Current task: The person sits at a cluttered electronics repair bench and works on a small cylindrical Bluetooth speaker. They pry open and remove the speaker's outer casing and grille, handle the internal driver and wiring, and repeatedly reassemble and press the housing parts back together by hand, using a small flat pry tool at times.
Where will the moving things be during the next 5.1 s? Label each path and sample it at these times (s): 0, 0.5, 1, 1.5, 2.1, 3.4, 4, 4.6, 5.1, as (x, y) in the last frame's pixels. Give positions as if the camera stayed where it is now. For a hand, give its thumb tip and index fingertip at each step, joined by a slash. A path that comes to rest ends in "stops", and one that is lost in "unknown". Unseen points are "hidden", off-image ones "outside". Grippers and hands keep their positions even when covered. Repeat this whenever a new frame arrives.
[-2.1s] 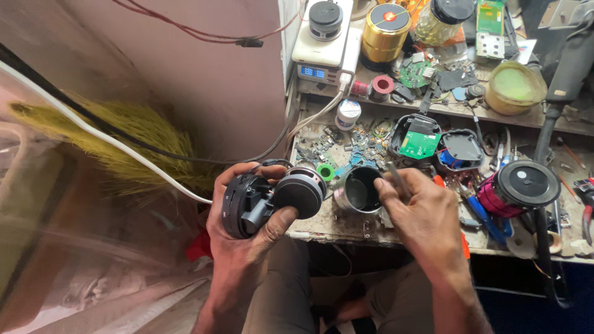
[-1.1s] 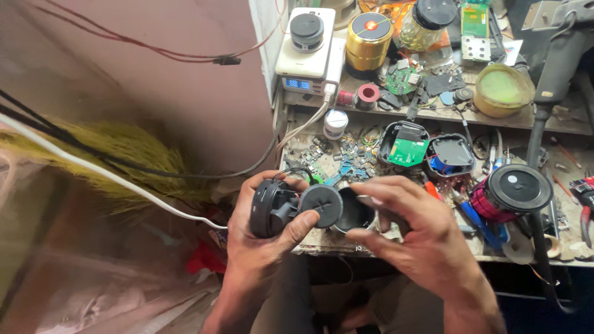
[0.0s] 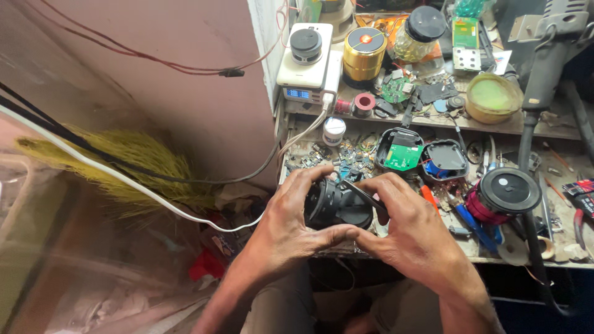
black speaker base with wired driver: (327, 202) (329, 205) (332, 201) (332, 205) (327, 203) (332, 204) (344, 211) (338, 207) (342, 212)
silver cylindrical speaker casing: (354, 213) (354, 212) (355, 210) (352, 211) (352, 217) (342, 220) (341, 233) (340, 228) (340, 234)
flat metal tweezers (pry tool): (364, 197) (359, 198) (364, 196) (367, 202) (397, 207) (385, 230) (437, 214) (398, 231) (404, 231)
left hand: (353, 235)/(328, 168) (346, 235)/(329, 170) (356, 223)/(328, 171) (357, 230)/(327, 176) (354, 227)/(326, 173) (356, 225)/(326, 173) (366, 238)/(335, 177) (362, 228)/(320, 172) (360, 239)/(334, 179)
right hand: (351, 232)/(362, 185) (348, 232)/(353, 192) (353, 229)/(355, 190) (354, 231)/(353, 193) (378, 213)/(376, 205) (357, 236)/(360, 225) (423, 212)/(418, 206) (367, 233)/(367, 225) (373, 230)/(374, 221)

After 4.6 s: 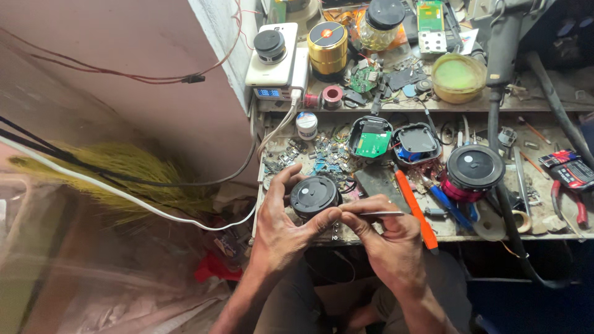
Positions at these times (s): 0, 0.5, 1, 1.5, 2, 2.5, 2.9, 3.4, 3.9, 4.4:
black speaker base with wired driver: (314, 196) (317, 200) (317, 202) (320, 201) (321, 199) (328, 196) (345, 190) (355, 187) (352, 185) (344, 185)
silver cylindrical speaker casing: (316, 216) (317, 222) (317, 223) (319, 224) (319, 223) (320, 216) (322, 207) (327, 206) (328, 202) (327, 207)
flat metal tweezers (pry tool): (374, 214) (380, 214) (378, 206) (410, 195) (418, 193) (388, 185) (364, 179) (378, 176) (370, 173) (364, 176)
left hand: (337, 214)/(295, 164) (336, 225)/(308, 170) (340, 225)/(296, 170) (343, 224)/(302, 170) (345, 224)/(306, 169) (339, 230)/(297, 169) (347, 223)/(297, 162) (341, 221)/(319, 193) (320, 217)/(312, 191) (318, 214)/(315, 198)
right hand: (344, 219)/(344, 212) (350, 216)/(352, 207) (348, 206)/(350, 197) (396, 192)/(394, 187) (413, 185)/(399, 188) (327, 225)/(324, 174) (349, 220)/(340, 166) (365, 211)/(356, 166) (356, 210)/(352, 164) (347, 212)/(346, 169)

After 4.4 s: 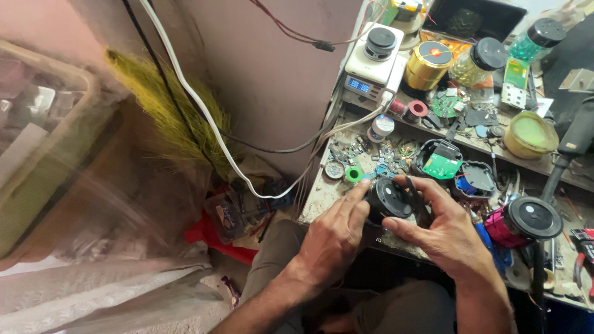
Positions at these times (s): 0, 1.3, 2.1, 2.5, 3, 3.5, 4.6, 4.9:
black speaker base with wired driver: (392, 199) (380, 192) (387, 205) (376, 213) (374, 233) (362, 231) (353, 232) (350, 237)
silver cylindrical speaker casing: (376, 213) (370, 215) (396, 226) (400, 243) (400, 250) (389, 250) (381, 248) (381, 253)
flat metal tweezers (pry tool): (415, 197) (446, 229) (411, 250) (419, 270) (417, 266) (409, 269) (391, 244) (397, 252)
left hand: (360, 217)/(366, 201) (388, 223)/(380, 168) (390, 243)/(393, 172) (377, 229)/(389, 185) (382, 255)/(401, 193) (375, 243)/(374, 186) (389, 263)/(370, 192) (382, 264)/(366, 198)
right hand: (388, 224)/(396, 185) (406, 228)/(432, 186) (363, 251)/(394, 198) (357, 264)/(408, 213) (367, 276)/(391, 217) (353, 278)/(392, 223) (360, 276)/(363, 218) (347, 281)/(370, 222)

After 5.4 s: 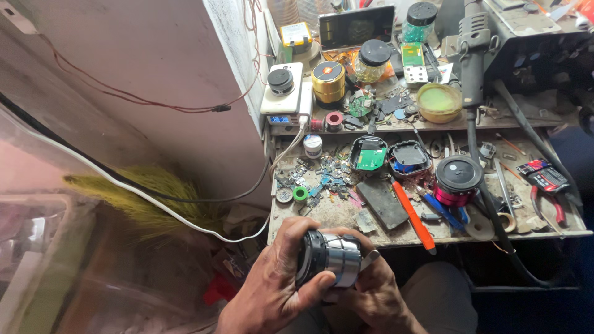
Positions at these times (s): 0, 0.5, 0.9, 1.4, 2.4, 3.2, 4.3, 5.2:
black speaker base with wired driver: (313, 257) (315, 254) (284, 237) (300, 238) (296, 247) (302, 273) (324, 288) (351, 293)
silver cylindrical speaker casing: (342, 260) (344, 257) (314, 243) (329, 250) (329, 255) (333, 281) (342, 270) (348, 263)
flat metal tweezers (pry tool): (368, 260) (367, 253) (385, 248) (356, 256) (357, 260) (369, 297) (362, 276) (384, 263)
left hand: (331, 281)/(317, 223) (328, 280)/(316, 221) (305, 246)/(281, 212) (311, 250)/(300, 208) (321, 269)/(300, 220) (310, 300)/(306, 238) (336, 322)/(316, 262) (349, 316)/(322, 243)
right hand: (329, 298)/(336, 235) (345, 287)/(331, 233) (343, 262)/(368, 211) (321, 277)/(332, 222) (327, 287)/(332, 229) (322, 317)/(344, 251) (327, 309)/(341, 244) (354, 311)/(355, 237)

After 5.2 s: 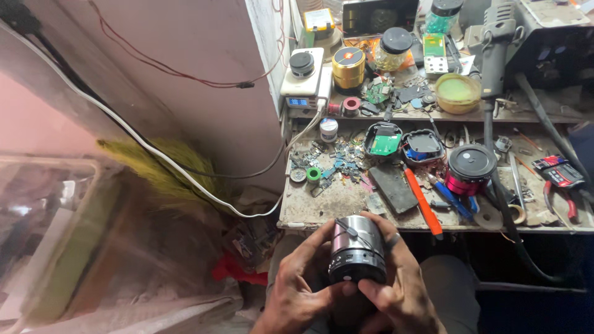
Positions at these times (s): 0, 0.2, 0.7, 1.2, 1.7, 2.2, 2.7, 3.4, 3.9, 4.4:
black speaker base with wired driver: (356, 268) (359, 275) (366, 281) (373, 289) (372, 227) (375, 194) (333, 162) (320, 191) (316, 195) (309, 210)
silver cylindrical speaker casing: (355, 240) (355, 245) (354, 254) (360, 261) (347, 216) (363, 214) (351, 191) (350, 211) (347, 213) (339, 226)
flat metal tweezers (pry tool): (391, 243) (388, 242) (384, 244) (393, 250) (382, 259) (401, 247) (360, 245) (371, 208) (368, 209) (358, 220)
left hand: (353, 288)/(331, 221) (351, 298)/(328, 226) (346, 302)/(333, 227) (355, 310)/(344, 231) (364, 275)/(330, 192) (383, 231)/(352, 158) (351, 195)/(333, 147) (344, 221)/(342, 154) (342, 226)/(332, 156) (333, 236)/(315, 168)
right hand: (358, 283)/(364, 218) (368, 292)/(359, 224) (367, 289)/(357, 231) (388, 303)/(369, 237) (382, 232)/(362, 224) (393, 192)/(374, 190) (345, 207)/(343, 171) (326, 237)/(358, 184) (324, 240)/(350, 189) (318, 252)/(343, 201)

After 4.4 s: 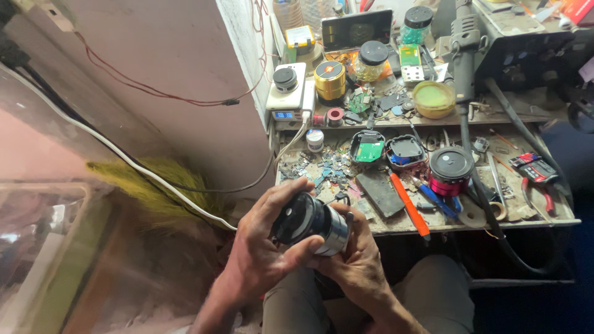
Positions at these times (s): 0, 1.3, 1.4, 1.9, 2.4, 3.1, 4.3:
black speaker base with wired driver: (298, 219) (243, 279) (245, 279) (251, 274) (256, 266) (271, 267) (279, 282)
silver cylindrical speaker casing: (330, 233) (299, 285) (298, 285) (289, 286) (290, 286) (300, 283) (311, 289)
flat metal tweezers (pry tool): (348, 225) (310, 268) (310, 268) (310, 278) (318, 291) (325, 291) (337, 321)
left hand: (323, 244)/(302, 178) (261, 290)/(240, 236) (261, 292)/(241, 238) (240, 284)/(245, 235) (231, 269)/(257, 228) (278, 274)/(265, 226) (309, 311)/(294, 240)
right hand: (312, 260)/(333, 209) (283, 329)/(293, 264) (281, 330)/(295, 261) (264, 326)/(298, 261) (260, 322)/(311, 262) (264, 306)/(318, 265) (288, 304)/(328, 278)

